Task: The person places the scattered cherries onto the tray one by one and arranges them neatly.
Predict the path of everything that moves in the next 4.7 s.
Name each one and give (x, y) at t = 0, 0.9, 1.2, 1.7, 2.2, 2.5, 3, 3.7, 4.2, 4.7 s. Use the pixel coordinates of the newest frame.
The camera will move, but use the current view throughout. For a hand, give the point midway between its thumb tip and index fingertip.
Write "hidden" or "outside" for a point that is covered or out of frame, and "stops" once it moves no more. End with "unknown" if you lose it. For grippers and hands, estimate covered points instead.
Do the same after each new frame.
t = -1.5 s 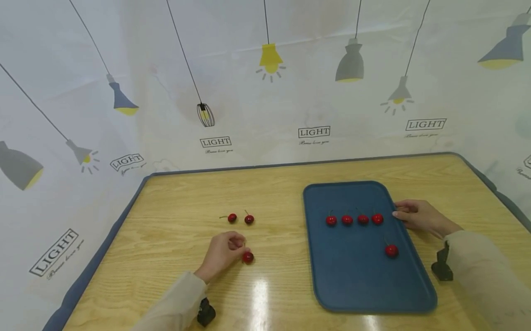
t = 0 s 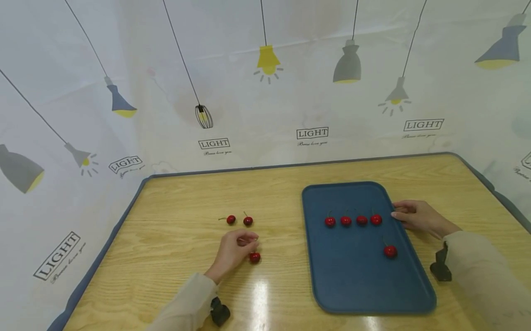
red cherry: (255, 257) (296, 257) (312, 254) (349, 259) (374, 254) stops
left hand: (259, 237) (297, 236) (314, 235) (348, 238) (369, 235) stops

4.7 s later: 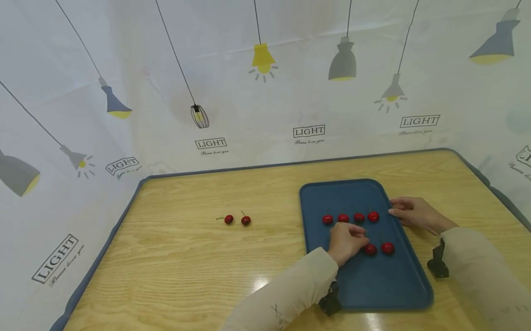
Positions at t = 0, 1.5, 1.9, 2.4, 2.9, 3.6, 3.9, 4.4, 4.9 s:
left hand: (363, 234) (315, 226) (285, 219) (241, 207) (227, 212) (231, 217) stops

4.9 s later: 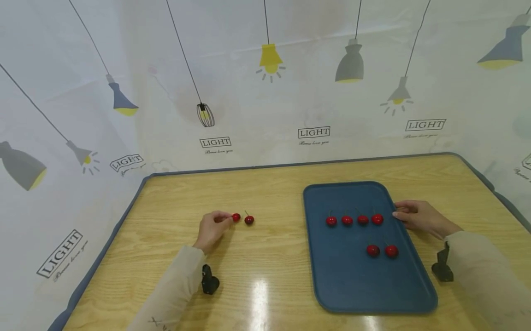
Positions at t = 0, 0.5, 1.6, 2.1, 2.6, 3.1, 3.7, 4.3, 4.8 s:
red cherry: (236, 217) (237, 218) (254, 221) (275, 230) (307, 245) (338, 253) (353, 253) stops
left hand: (235, 215) (237, 209) (256, 208) (279, 216) (308, 231) (335, 237) (349, 237) stops

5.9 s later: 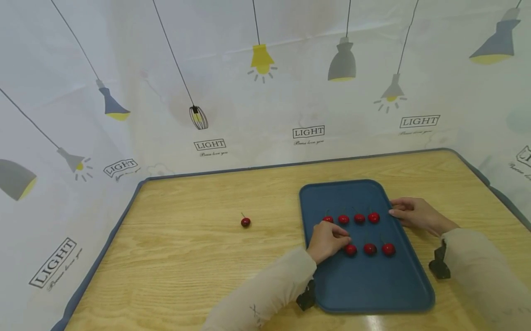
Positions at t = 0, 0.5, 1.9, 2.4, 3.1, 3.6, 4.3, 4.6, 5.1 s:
left hand: (346, 234) (345, 234) (292, 228) (262, 218) (248, 211) (251, 214) (256, 213) stops

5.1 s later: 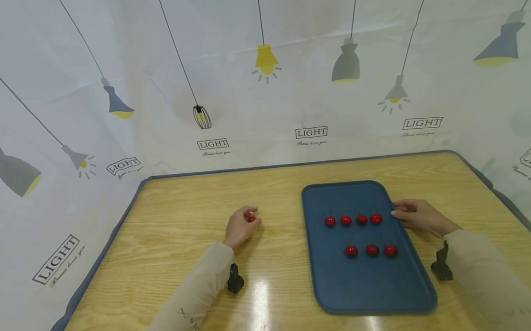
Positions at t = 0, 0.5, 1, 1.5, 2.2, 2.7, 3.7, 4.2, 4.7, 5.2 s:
red cherry: (251, 219) (253, 219) (256, 224) (257, 224) (257, 224) (259, 225) (281, 226) (308, 240) (325, 249) (332, 254)
left hand: (260, 212) (262, 213) (261, 212) (259, 211) (258, 212) (259, 213) (281, 213) (307, 224) (325, 234) (331, 239)

